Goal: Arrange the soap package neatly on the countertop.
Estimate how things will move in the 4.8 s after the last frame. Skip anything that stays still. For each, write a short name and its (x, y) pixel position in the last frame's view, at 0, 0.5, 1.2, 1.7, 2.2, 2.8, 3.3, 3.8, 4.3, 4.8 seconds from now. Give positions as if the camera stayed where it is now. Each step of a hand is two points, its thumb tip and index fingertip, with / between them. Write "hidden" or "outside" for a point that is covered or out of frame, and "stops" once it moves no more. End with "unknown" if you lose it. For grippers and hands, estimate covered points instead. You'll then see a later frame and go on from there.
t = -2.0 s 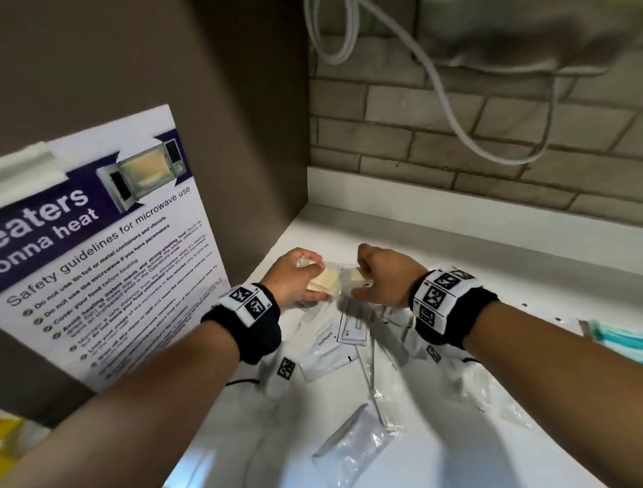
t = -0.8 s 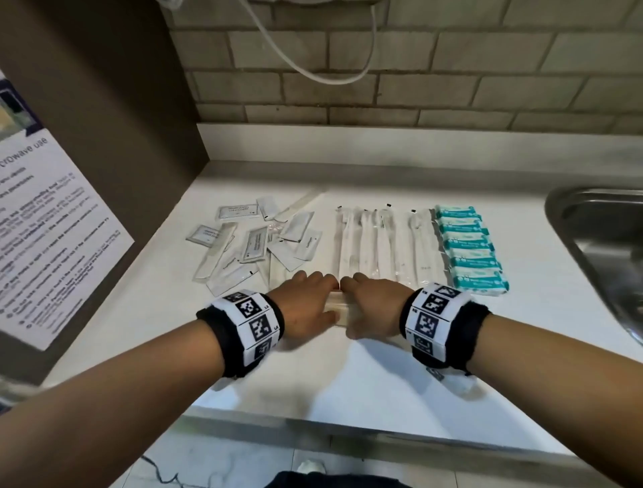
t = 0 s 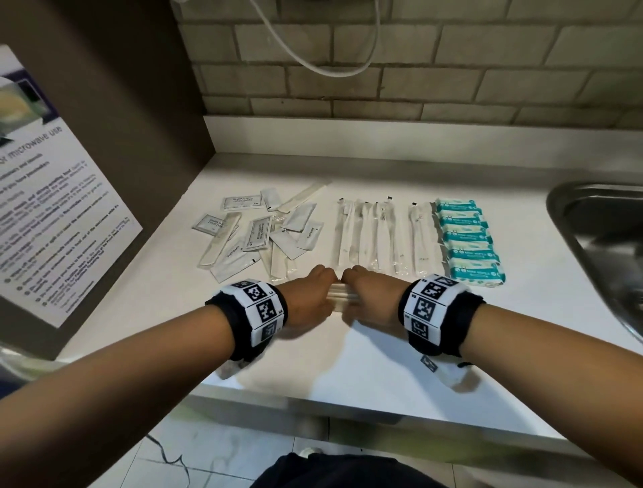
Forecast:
stack of wrapped cream soap bars: (340, 294) (339, 295) (247, 252) (232, 179) (242, 167) (241, 161) (233, 160) (223, 177) (232, 178) (262, 172)
bunch of white shampoo and conditioner sachets: (258, 233) (258, 233) (258, 233) (249, 222) (250, 228) (246, 224) (222, 238) (213, 253) (203, 262) (227, 250)
white comb in clear wrapper: (302, 195) (302, 195) (302, 195) (302, 195) (302, 195) (302, 195) (302, 195) (302, 195) (302, 195) (257, 222)
white comb in clear wrapper: (278, 258) (278, 258) (278, 258) (278, 258) (278, 258) (278, 258) (278, 258) (225, 252) (214, 251) (223, 262)
white comb in clear wrapper: (219, 239) (219, 239) (219, 239) (219, 239) (219, 239) (219, 239) (212, 240) (204, 241) (195, 242) hidden
left hand: (330, 305)/(330, 289) (333, 307)/(332, 291) (239, 257)/(236, 241) (225, 184)/(227, 173) (236, 172)/(236, 163) (234, 164)/(235, 155) (227, 165)/(228, 157) (219, 183)/(218, 169) (224, 183)/(226, 172) (255, 174)/(255, 166)
right hand: (346, 316)/(343, 293) (343, 315)/(343, 291) (261, 325)/(278, 261) (239, 280)/(252, 247) (283, 222)/(293, 219) (268, 196)/(279, 185) (236, 222)/(234, 216) (252, 300)/(250, 258) (219, 263)/(232, 242) (256, 239)/(261, 240)

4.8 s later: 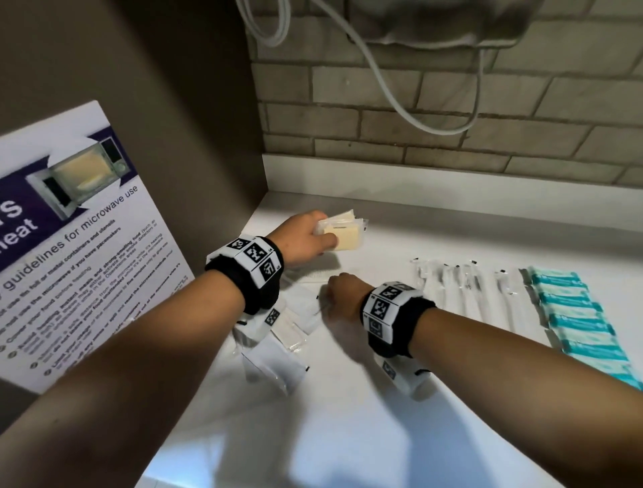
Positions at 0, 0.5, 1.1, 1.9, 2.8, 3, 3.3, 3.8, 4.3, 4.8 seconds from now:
stack of wrapped cream soap bars: (343, 233) (364, 274) (371, 318) (374, 314) (376, 260) stops
white comb in clear wrapper: (316, 276) hidden hidden hidden (344, 288) stops
left hand: (336, 238)/(334, 225) (357, 280)/(358, 267) (362, 334)/(360, 314) (363, 323)/(362, 305) (371, 266)/(361, 261) (371, 265)/(361, 262) (371, 265)/(358, 268) (371, 261)/(358, 266) (371, 260)/(357, 267) (322, 261)/(322, 254)
right hand: (327, 308)/(330, 306) (371, 292)/(373, 247) (378, 334)/(379, 314) (387, 325)/(380, 307) (390, 271)/(394, 271) (388, 269)/(392, 270) (390, 269)/(390, 272) (387, 267)/(390, 271) (383, 266)/(390, 269) (342, 263)/(352, 250)

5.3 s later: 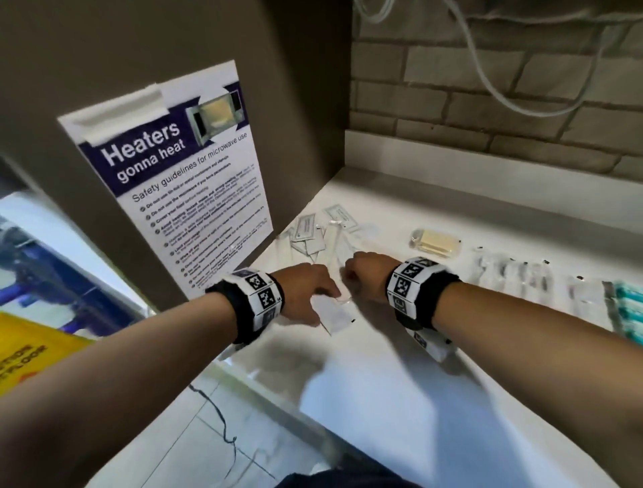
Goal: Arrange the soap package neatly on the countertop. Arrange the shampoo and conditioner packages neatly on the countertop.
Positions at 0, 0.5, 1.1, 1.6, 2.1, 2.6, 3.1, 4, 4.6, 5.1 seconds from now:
bunch of white shampoo and conditioner sachets: (331, 311) (333, 265) (308, 211) (297, 200) (302, 203) (313, 201) (309, 203) (331, 202) (285, 159) (282, 178)
left hand: (318, 324)/(334, 295) (331, 250)/(313, 265) (309, 214)/(307, 214) (305, 210)/(299, 200) (309, 220)/(303, 184) (312, 222)/(305, 192) (307, 224)/(296, 188) (326, 201)/(320, 182) (283, 169)/(275, 140) (283, 188)/(276, 162)
right hand: (352, 280)/(355, 280) (379, 255)/(367, 258) (309, 285)/(321, 278) (327, 287)/(332, 275) (350, 231)/(356, 232) (350, 237)/(349, 221) (337, 227)/(343, 215) (349, 216)/(349, 210) (322, 238)/(308, 231) (316, 257)/(327, 230)

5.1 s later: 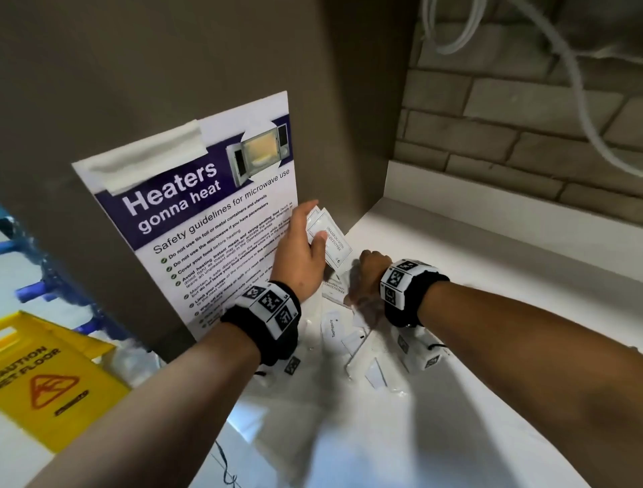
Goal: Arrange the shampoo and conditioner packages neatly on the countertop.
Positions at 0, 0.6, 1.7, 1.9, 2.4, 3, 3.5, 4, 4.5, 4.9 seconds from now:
bunch of white shampoo and conditioner sachets: (330, 237) (333, 239) (395, 246) (398, 246) (371, 249) (356, 248) (360, 240) (356, 245) (346, 245) (362, 246)
white comb in clear wrapper: (364, 352) (364, 352) (364, 352) (364, 352) (364, 352) (347, 346) (366, 296) (360, 303) stops
white comb in clear wrapper: (392, 372) (392, 372) (392, 372) (392, 372) (392, 372) (392, 372) (392, 372) (363, 341) (347, 329) (371, 358)
left hand: (321, 231)/(316, 201) (324, 232)/(319, 201) (365, 222)/(376, 212) (411, 241)/(396, 217) (376, 239)/(372, 210) (359, 237)/(352, 209) (362, 230)/(354, 202) (359, 233)/(352, 203) (348, 234)/(342, 205) (363, 236)/(357, 206)
right hand: (347, 305)/(362, 273) (351, 314)/(345, 295) (395, 267)/(404, 249) (392, 276)/(408, 250) (412, 331)/(414, 303) (378, 331)/(362, 304) (393, 304)/(396, 288) (369, 357)/(367, 326) (380, 335)/(370, 326) (388, 311)/(387, 310)

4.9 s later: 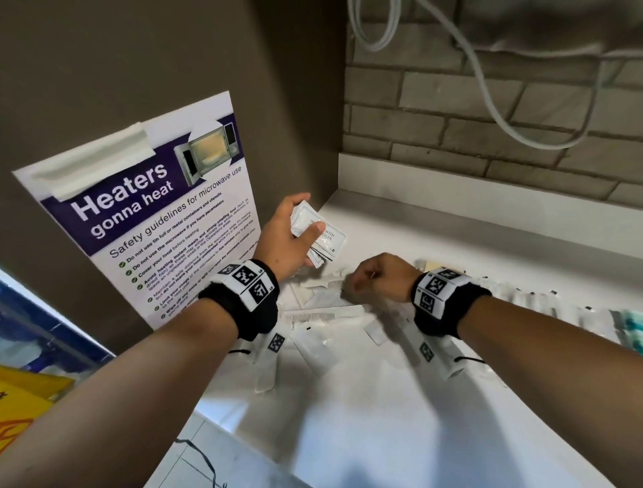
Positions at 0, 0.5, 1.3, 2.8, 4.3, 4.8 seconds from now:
bunch of white shampoo and conditioner sachets: (320, 233) (334, 227) (325, 231) (340, 242) (427, 338) (420, 344)
left hand: (319, 224)/(310, 197) (334, 219)/(327, 191) (325, 222)/(316, 195) (341, 231)/(332, 198) (419, 353)/(427, 313) (407, 358)/(409, 333)
right hand: (350, 291)/(350, 290) (369, 282)/(373, 285) (323, 316)/(337, 302) (374, 250)/(376, 247) (439, 353)/(441, 344) (417, 358)/(429, 341)

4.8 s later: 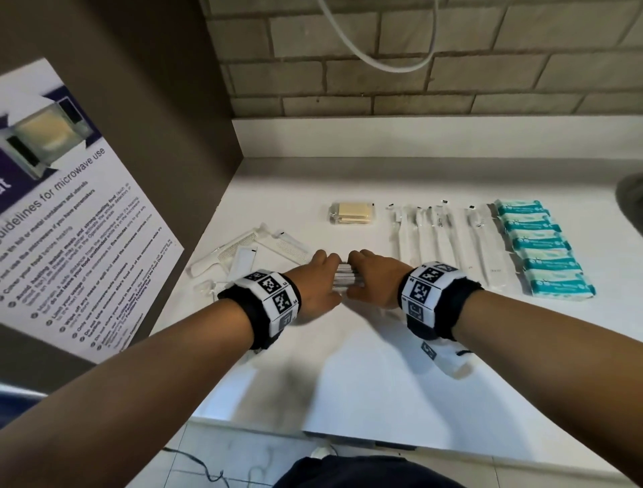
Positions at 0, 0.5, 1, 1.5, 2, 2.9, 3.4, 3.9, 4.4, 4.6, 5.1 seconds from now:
bunch of white shampoo and conditioner sachets: (345, 277) (341, 277) (334, 230) (331, 230) (354, 211) (331, 243) (340, 265) (346, 266) (354, 269) (354, 265) (353, 261)
left hand: (337, 293)/(335, 271) (334, 289)/(331, 274) (339, 239)/(334, 228) (338, 228)/(334, 227) (322, 270)/(339, 246) (274, 258)/(294, 242) (339, 283)/(341, 258) (335, 281)/(338, 267) (341, 289)/(339, 268) (333, 276)/(336, 266) (333, 274)/(342, 257)
right hand: (344, 289)/(352, 272) (337, 292)/(346, 275) (342, 244)/(346, 237) (344, 256)/(336, 219) (367, 232)/(367, 208) (345, 262)/(344, 242) (352, 288)/(352, 262) (349, 290)/(353, 264) (366, 285)/(359, 258) (364, 283)/(362, 258) (368, 282)/(367, 261)

